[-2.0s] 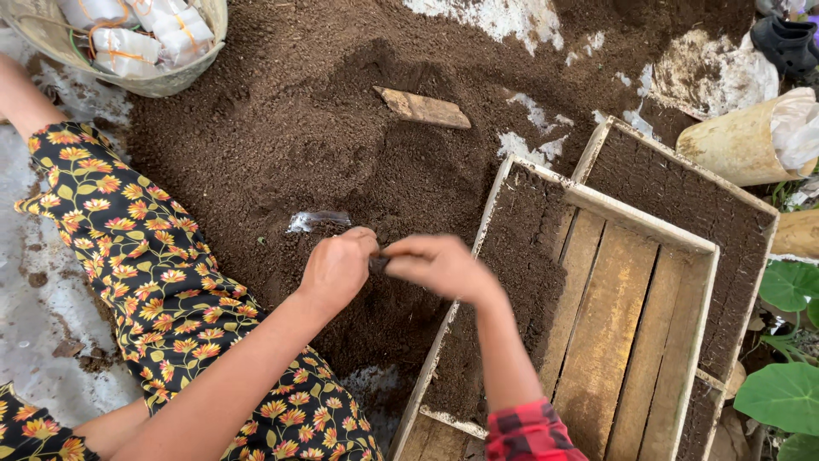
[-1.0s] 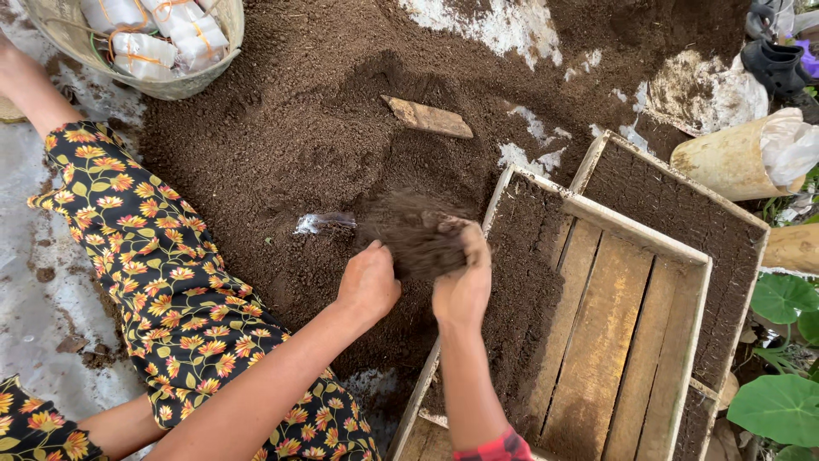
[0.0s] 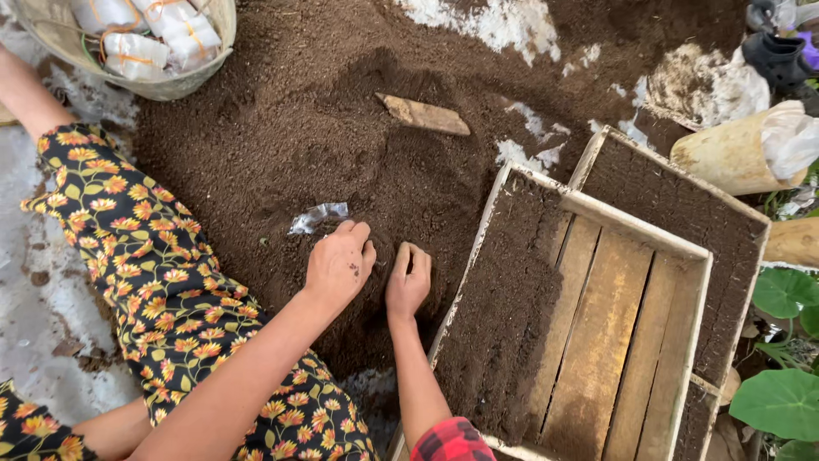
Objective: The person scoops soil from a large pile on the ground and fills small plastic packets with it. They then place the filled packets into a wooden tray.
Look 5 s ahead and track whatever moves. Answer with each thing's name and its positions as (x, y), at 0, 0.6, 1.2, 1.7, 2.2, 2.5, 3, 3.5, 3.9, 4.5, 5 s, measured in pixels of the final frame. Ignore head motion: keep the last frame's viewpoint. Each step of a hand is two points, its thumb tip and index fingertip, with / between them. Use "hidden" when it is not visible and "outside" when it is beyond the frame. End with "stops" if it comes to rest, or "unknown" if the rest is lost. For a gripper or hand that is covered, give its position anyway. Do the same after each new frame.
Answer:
small clear plastic packet: (379, 256) (387, 268) (557, 260) hidden hidden hidden hidden hidden hidden hidden hidden
small clear plastic packet: hidden hidden (299, 219) (328, 219) (328, 223) (332, 225) (355, 234) (365, 264) (380, 256) (394, 263) (380, 249)
left hand: (367, 241)/(361, 247) (374, 257)/(370, 265) (314, 210)/(300, 207) (323, 224)/(330, 210) (316, 219)/(320, 199) (323, 224)/(323, 206) (346, 228)/(344, 244) (349, 244)/(361, 259) (369, 247)/(383, 251) (392, 285)/(389, 261) (365, 246)/(357, 250)
right hand: (408, 248)/(406, 245) (386, 271)/(393, 250) (554, 263)/(560, 255) (504, 245)/(518, 239) (351, 227)/(346, 214) (344, 226)/(349, 226) (360, 253)/(367, 250) (367, 272)/(364, 261) (387, 186)/(406, 189) (444, 226)/(438, 213) (387, 263)/(399, 246)

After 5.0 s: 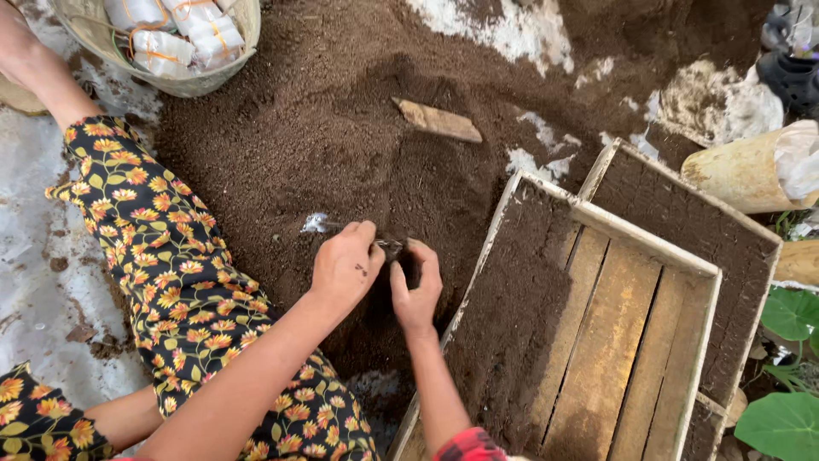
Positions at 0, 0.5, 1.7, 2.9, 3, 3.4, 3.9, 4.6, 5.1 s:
small clear plastic packet: (389, 248) (390, 257) (578, 261) hidden hidden hidden hidden hidden hidden
small clear plastic packet: hidden hidden hidden (332, 222) (334, 222) (348, 226) (358, 239) (397, 273) (400, 272)
left hand: (375, 245)/(366, 248) (381, 269)/(372, 253) (342, 227)/(334, 212) (333, 230)/(337, 209) (333, 230)/(336, 209) (343, 234)/(331, 216) (350, 226)/(348, 217) (383, 264)/(393, 270) (396, 288)/(390, 271)
right hand: (395, 262)/(408, 246) (412, 270)/(417, 234) (572, 267)/(576, 256) (349, 225)/(349, 225) (343, 226)/(350, 226) (358, 233)/(374, 234) (368, 266)/(367, 247) (418, 244)/(430, 244) (485, 228)/(467, 214)

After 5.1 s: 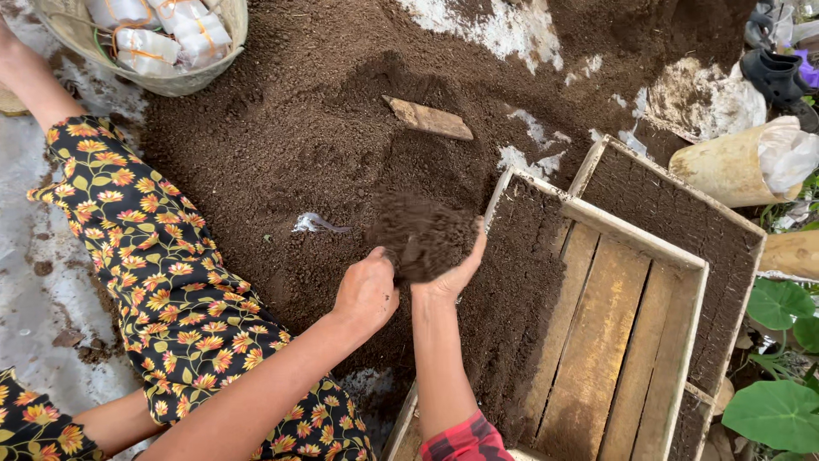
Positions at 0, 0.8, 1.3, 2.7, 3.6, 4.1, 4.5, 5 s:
small clear plastic packet: (394, 270) (382, 258) (380, 257) (377, 256) (384, 241) (388, 242) stops
left hand: (391, 286)/(385, 270) (367, 241)/(364, 249) (371, 247)/(367, 256) (374, 252)/(367, 247) (368, 237)/(363, 240) (374, 232)/(369, 239) (378, 237)/(371, 230) (374, 235)/(366, 224)
right hand: (479, 226)/(460, 212) (376, 275)/(389, 250) (375, 277)/(376, 252) (387, 278)/(385, 257) (384, 256)/(392, 241) (454, 214)/(435, 216) (400, 259)/(394, 237) (409, 241)/(409, 216)

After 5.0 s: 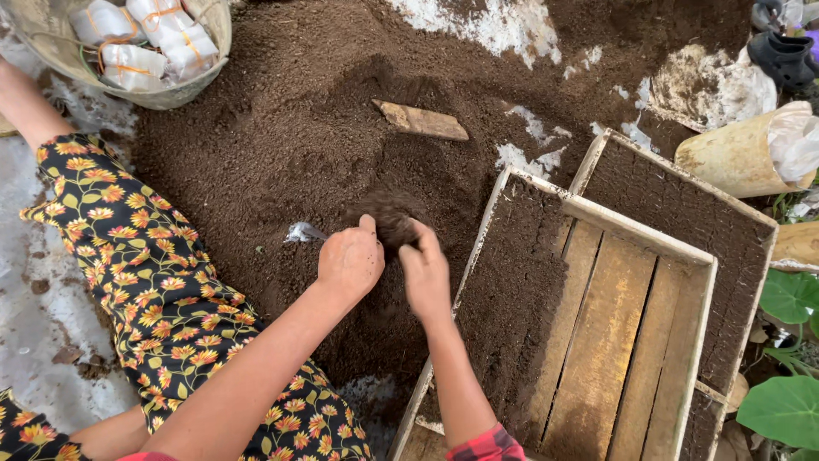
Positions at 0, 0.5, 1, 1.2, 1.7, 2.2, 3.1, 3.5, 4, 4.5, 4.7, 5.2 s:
small clear plastic packet: (388, 243) (450, 248) (558, 244) hidden hidden hidden hidden hidden hidden hidden hidden hidden
small clear plastic packet: hidden hidden hidden (318, 235) (319, 230) (341, 240) (370, 256) (389, 267) (391, 272) (379, 265) (379, 261) (385, 261)
left hand: (369, 241)/(360, 230) (406, 251)/(398, 246) (309, 224)/(320, 222) (307, 247)/(324, 225) (318, 235)/(322, 226) (338, 241)/(337, 249) (356, 246)/(370, 250) (388, 286)/(384, 266) (377, 279)/(381, 256) (367, 253)/(359, 264) (363, 263)/(362, 243) (379, 260)/(371, 265)
right hand: (402, 247)/(401, 221) (454, 262)/(452, 240) (556, 247)/(553, 241) (548, 257)/(559, 243) (323, 237)/(336, 234) (350, 259)/(353, 268) (386, 189)/(399, 187) (463, 214)/(442, 193) (390, 280)/(388, 270) (415, 246)/(404, 245) (394, 280)/(400, 245) (404, 267)/(408, 242)

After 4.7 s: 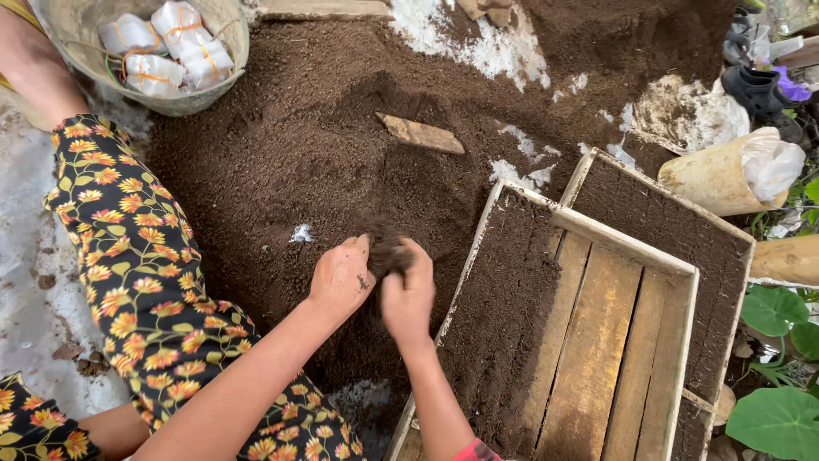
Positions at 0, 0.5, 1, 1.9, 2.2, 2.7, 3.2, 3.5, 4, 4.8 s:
small clear plastic packet: (379, 262) (384, 263) (433, 265) (551, 254) hidden hidden hidden hidden hidden hidden
left hand: (363, 264)/(362, 246) (378, 261)/(371, 266) (423, 264)/(415, 271) (286, 242)/(282, 228) (245, 244)/(239, 236) (317, 265)/(325, 221) (330, 236)/(332, 234) (332, 241)/(336, 225) (322, 243)/(329, 226) (331, 246)/(333, 232)
right hand: (394, 277)/(400, 244) (402, 268)/(406, 244) (437, 288)/(430, 259) (553, 251)/(554, 269) (553, 255)/(550, 273) (400, 298)/(435, 263) (395, 242)/(404, 235) (333, 196)/(333, 180) (363, 255)/(362, 238) (352, 248)/(351, 236)

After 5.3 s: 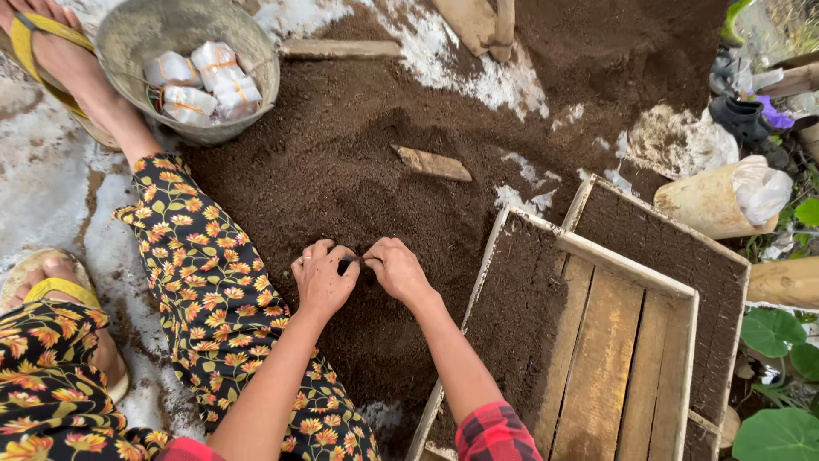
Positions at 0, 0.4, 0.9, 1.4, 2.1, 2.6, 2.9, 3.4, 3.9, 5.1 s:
small clear plastic packet: (356, 262) (367, 257) (379, 253) (386, 278) (408, 279) (392, 271) (392, 274) (384, 275) (399, 275) hidden
left hand: (354, 263)/(352, 260) (352, 262)/(340, 245) (385, 262)/(382, 272) (375, 267)/(388, 276) (407, 293)/(401, 269) (379, 263)/(380, 268) (382, 259)/(375, 270) (379, 268)/(377, 252) (390, 268)/(386, 274) (416, 244)/(396, 230)
right hand: (367, 258)/(367, 263) (384, 269)/(392, 269) (402, 286)/(395, 278) (451, 216)/(448, 214) (476, 237)/(468, 232) (394, 281)/(403, 267) (430, 259)/(420, 267) (420, 263)/(420, 243) (399, 288)/(401, 255) (496, 253)/(501, 244)

